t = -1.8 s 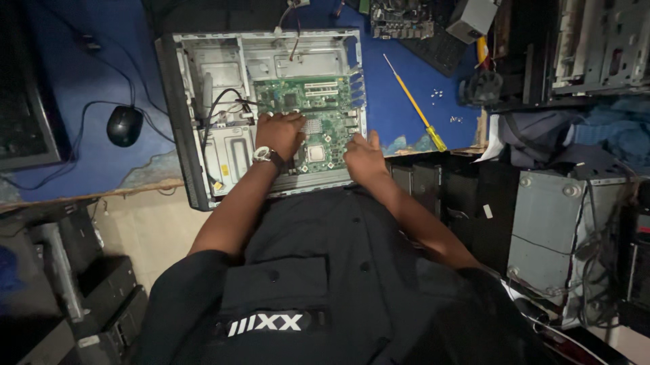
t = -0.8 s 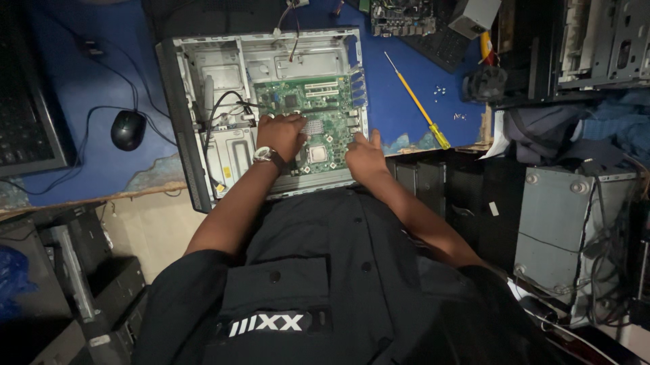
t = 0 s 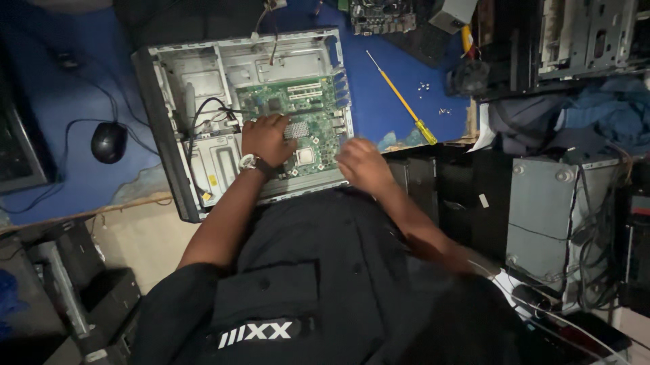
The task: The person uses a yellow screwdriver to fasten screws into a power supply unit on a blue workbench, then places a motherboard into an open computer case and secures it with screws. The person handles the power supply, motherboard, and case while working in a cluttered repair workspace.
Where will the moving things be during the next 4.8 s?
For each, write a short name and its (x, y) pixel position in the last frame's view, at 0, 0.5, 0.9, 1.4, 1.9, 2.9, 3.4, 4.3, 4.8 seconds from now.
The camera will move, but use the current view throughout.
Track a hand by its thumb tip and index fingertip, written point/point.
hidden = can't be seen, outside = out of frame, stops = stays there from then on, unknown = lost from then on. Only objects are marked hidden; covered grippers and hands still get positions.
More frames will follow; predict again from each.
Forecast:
long yellow screwdriver: (402, 100) (402, 100) (402, 100) (402, 100) (402, 100) (402, 100) (402, 100) (367, 147) (354, 161)
small silver screw: hidden hidden hidden (435, 121) (427, 118) (356, 129) (341, 153) (283, 113) (282, 117)
left hand: (293, 143)/(288, 117) (295, 136)/(287, 117) (272, 137)/(279, 128) (290, 160)/(285, 169) (286, 157)/(287, 154) (351, 133)/(355, 130) (334, 150)/(337, 149) (276, 116)/(280, 110) (276, 119)/(281, 113)
right hand: (339, 167)/(339, 162) (375, 169)/(382, 170) (408, 146)/(410, 140) (436, 120)/(439, 117) (423, 111)/(425, 109) (368, 128)/(367, 121) (390, 129)/(406, 111) (394, 179)/(393, 167) (384, 187)/(384, 172)

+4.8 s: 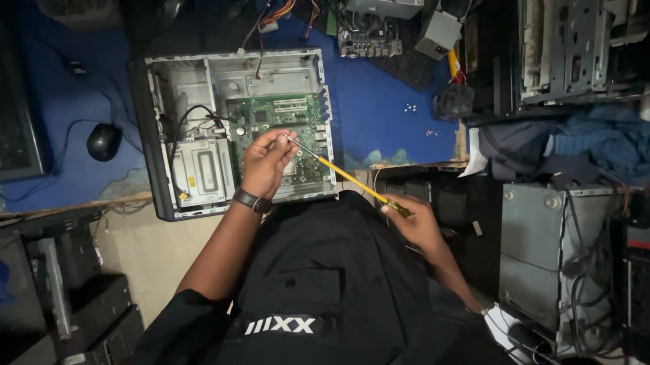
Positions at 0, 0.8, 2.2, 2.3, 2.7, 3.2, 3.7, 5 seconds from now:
long yellow screwdriver: (355, 181) (353, 184) (321, 124) (321, 122) (317, 119) (315, 118) (316, 118) hidden
small silver screw: (287, 137) (274, 139) hidden hidden hidden hidden hidden hidden
left hand: (282, 138)/(287, 133) (269, 143)/(275, 138) (260, 181)/(259, 173) (261, 182)/(260, 174) (260, 182)/(259, 175) (259, 182)/(259, 175) (258, 182)/(258, 174) (335, 105)/(328, 88)
right hand: (384, 209)/(385, 194) (393, 213)/(401, 199) (345, 129)/(350, 110) (345, 128)/(350, 109) (339, 123)/(346, 104) (336, 122)/(344, 102) (336, 120)/(345, 102) (308, 75)/(346, 79)

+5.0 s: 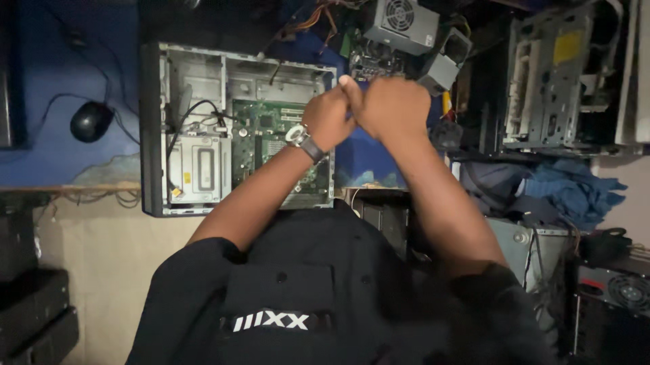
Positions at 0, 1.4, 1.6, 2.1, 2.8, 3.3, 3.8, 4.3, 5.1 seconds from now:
long yellow screwdriver: hidden (364, 100) (361, 106) (359, 103) (356, 100) (365, 120) (379, 175) (421, 191) (424, 187)
left hand: (360, 116)/(355, 100) (360, 107)/(367, 96) (370, 115)/(372, 109) (366, 115)/(372, 96) (358, 105)/(362, 97) (355, 128)/(358, 111) (382, 177)/(387, 171) (404, 136)/(408, 129) (398, 126)/(400, 126)
right hand: (349, 83)/(378, 93) (367, 101)/(375, 79) (359, 97)/(380, 95) (375, 88)/(385, 84) (366, 99)/(372, 87) (370, 124)/(382, 108) (392, 210)/(399, 200) (418, 229)/(419, 236) (428, 225)/(425, 231)

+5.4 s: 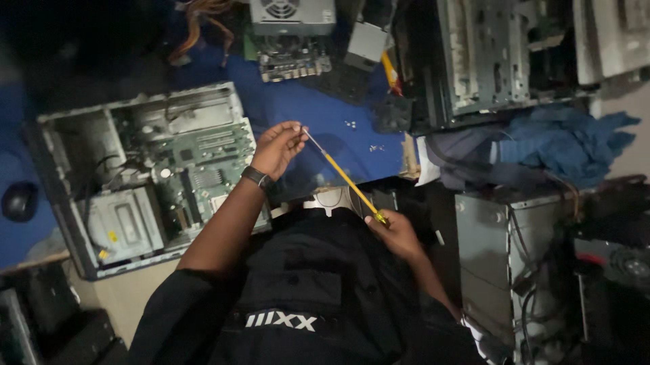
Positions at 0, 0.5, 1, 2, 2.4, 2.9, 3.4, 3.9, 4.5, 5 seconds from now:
long yellow screwdriver: (346, 179) (295, 189) (269, 193) (233, 205) (236, 210) (250, 211) (253, 210) (253, 212) (245, 220) (235, 215)
small silver screw: (304, 129) (233, 146) (205, 156) (167, 190) hidden hidden hidden hidden hidden hidden
left hand: (294, 129)/(298, 126) (227, 148)/(228, 145) (201, 158)/(204, 152) (212, 187)/(214, 186) (229, 209)/(239, 197) (248, 212)/(255, 205) (251, 212)/(258, 206) (252, 213)/(259, 209) (243, 219)/(255, 209) (248, 217)/(259, 205)
right hand: (368, 219)/(376, 229) (321, 227)/(332, 233) (310, 229)/(314, 217) (261, 222)/(264, 205) (231, 230)/(234, 204) (239, 224)/(242, 199) (243, 225)/(247, 200) (240, 229)/(243, 205) (221, 240)/(240, 219) (217, 234)/(216, 216)

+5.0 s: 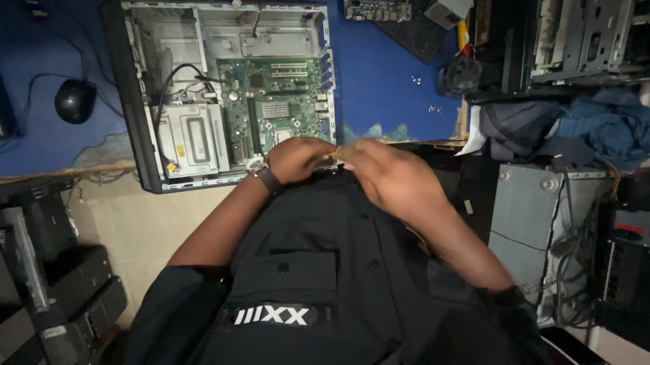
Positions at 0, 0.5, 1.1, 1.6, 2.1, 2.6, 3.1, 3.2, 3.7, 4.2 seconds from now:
long yellow screwdriver: (334, 155) (366, 150) (365, 148) (369, 141) (375, 144) (376, 143) (373, 145) (367, 146) (335, 139) hidden
left hand: (327, 161)/(339, 150) (343, 166)/(345, 153) (358, 152)/(372, 134) (365, 147)/(381, 131) (372, 155)/(385, 135) (372, 153)/(389, 136) (364, 164)/(376, 145) (359, 159)/(369, 143) (338, 151)/(348, 120) (331, 150)/(340, 111)
right hand: (345, 168)/(346, 150) (355, 153)/(381, 149) (372, 154)/(387, 128) (378, 156)/(386, 134) (385, 157)/(389, 139) (385, 143)/(396, 131) (363, 146)/(388, 145) (355, 147)/(378, 145) (334, 150)/(346, 130) (344, 156)/(342, 129)

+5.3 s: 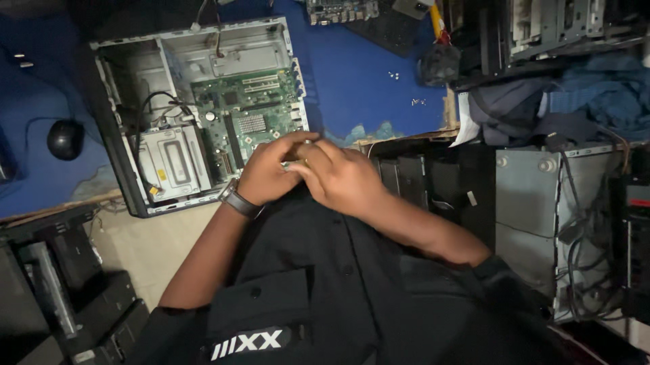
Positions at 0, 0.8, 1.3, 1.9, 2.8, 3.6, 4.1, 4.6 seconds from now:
long yellow screwdriver: (302, 157) (412, 150) (421, 176) (407, 156) (311, 156) (281, 185) (281, 202) (247, 193)
small silver screw: hidden hidden (389, 71) (375, 70) (240, 108) (212, 161) (210, 182) (170, 167)
left hand: (299, 170)/(310, 141) (377, 117)/(389, 114) (386, 74)/(388, 68) (373, 68)/(371, 64) (234, 115)/(237, 102) (206, 166)/(207, 156) (204, 185)/(206, 175) (166, 172)/(171, 163)
right hand: (294, 170)/(302, 151) (408, 196)/(410, 196) (416, 220)/(418, 218) (413, 203)/(414, 200) (346, 196)/(349, 193) (328, 212)/(324, 210) (328, 224)/(331, 209) (320, 221)/(321, 207)

